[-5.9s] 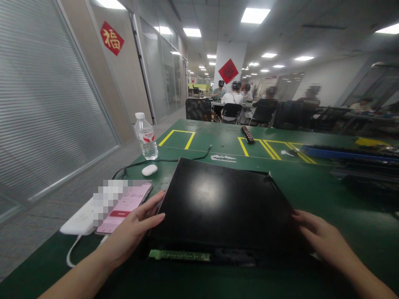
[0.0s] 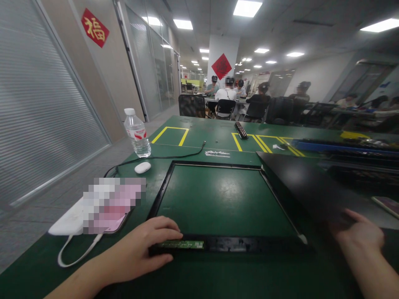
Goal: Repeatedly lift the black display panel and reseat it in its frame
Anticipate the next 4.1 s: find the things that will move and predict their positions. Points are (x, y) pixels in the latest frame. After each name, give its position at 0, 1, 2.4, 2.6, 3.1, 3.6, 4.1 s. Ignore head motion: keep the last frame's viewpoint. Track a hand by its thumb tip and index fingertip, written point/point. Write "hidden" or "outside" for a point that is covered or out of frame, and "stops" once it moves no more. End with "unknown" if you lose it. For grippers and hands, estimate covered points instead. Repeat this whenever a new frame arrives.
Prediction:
black display panel: (317, 189) (269, 195) (210, 195) (202, 194) (197, 193) (208, 194) (214, 195)
left hand: (167, 257)/(186, 241) (153, 205)/(166, 194) (122, 214)/(123, 190) (124, 211)/(124, 186) unknown
right hand: (341, 217)/(353, 209) (345, 226)/(346, 211) (301, 199)/(286, 197) (300, 200)/(287, 194) (295, 202)/(285, 197) (293, 202)/(288, 200) (293, 204)/(289, 204)

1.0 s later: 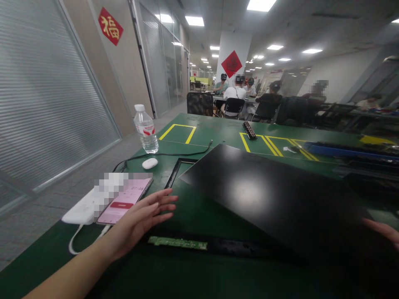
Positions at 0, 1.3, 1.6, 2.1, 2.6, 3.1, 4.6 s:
black display panel: (277, 199) (216, 195) (207, 194) (202, 192) (213, 194) (220, 196) (222, 196)
left hand: (159, 201)/(172, 191) (129, 208)/(130, 184) (130, 205)/(131, 180) unknown
right hand: (364, 240)/(366, 224) (313, 207)/(297, 203) (312, 207)/(298, 200) (307, 210)/(296, 203) (304, 210)/(298, 206) (304, 212)/(300, 211) (295, 216)/(292, 217)

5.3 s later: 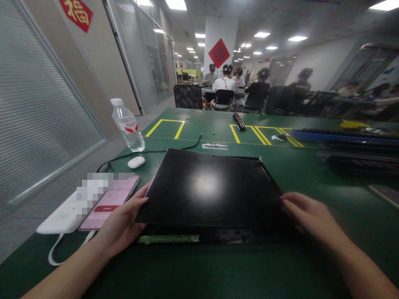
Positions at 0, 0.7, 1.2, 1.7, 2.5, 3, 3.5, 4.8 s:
left hand: (154, 201)/(158, 179) (156, 201)/(156, 180) (157, 201)/(155, 180) (159, 201)/(156, 181) (158, 199)/(157, 182) (157, 200)/(157, 187) (161, 202)/(161, 193) (155, 218)/(159, 195)
right hand: (282, 201)/(280, 202) (283, 201)/(279, 202) (283, 200)/(279, 202) (284, 200)/(279, 201) (290, 191)/(282, 193) (291, 189)/(283, 192) (289, 190)/(282, 194) (288, 191)/(281, 199)

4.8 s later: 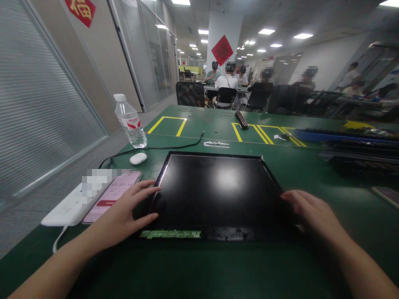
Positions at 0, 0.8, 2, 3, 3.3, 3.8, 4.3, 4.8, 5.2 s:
left hand: (156, 214)/(161, 191) (153, 223)/(165, 201) (157, 213)/(162, 198) (150, 204)/(157, 193) (151, 205)/(157, 192) (148, 204)/(157, 193) (148, 203)/(158, 193) (155, 203)/(161, 191) (155, 208)/(161, 198)
right hand: (290, 191)/(282, 198) (289, 191)/(282, 198) (287, 192)/(282, 198) (284, 199)/(279, 198) stops

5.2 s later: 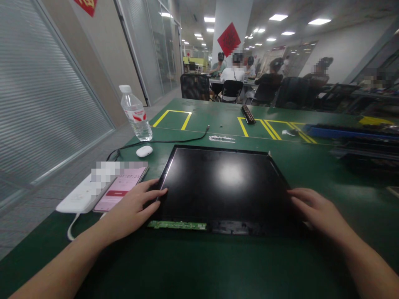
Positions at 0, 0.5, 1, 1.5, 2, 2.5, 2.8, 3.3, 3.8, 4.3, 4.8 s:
left hand: (161, 200)/(167, 190) (162, 214)/(166, 202) (160, 201)/(166, 191) (159, 206)/(167, 194) (154, 213)/(165, 207) (162, 192)/(165, 179) (166, 197)/(167, 179) (174, 206)/(167, 177) (162, 194)/(167, 179) (161, 205)/(165, 181) (162, 189)/(161, 179)

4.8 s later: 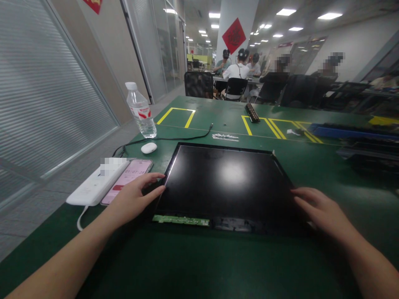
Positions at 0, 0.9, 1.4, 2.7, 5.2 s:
left hand: (166, 185)/(165, 176) (165, 185)/(167, 168) (163, 185)/(166, 170) (166, 192)/(169, 168) (176, 226)/(191, 200)

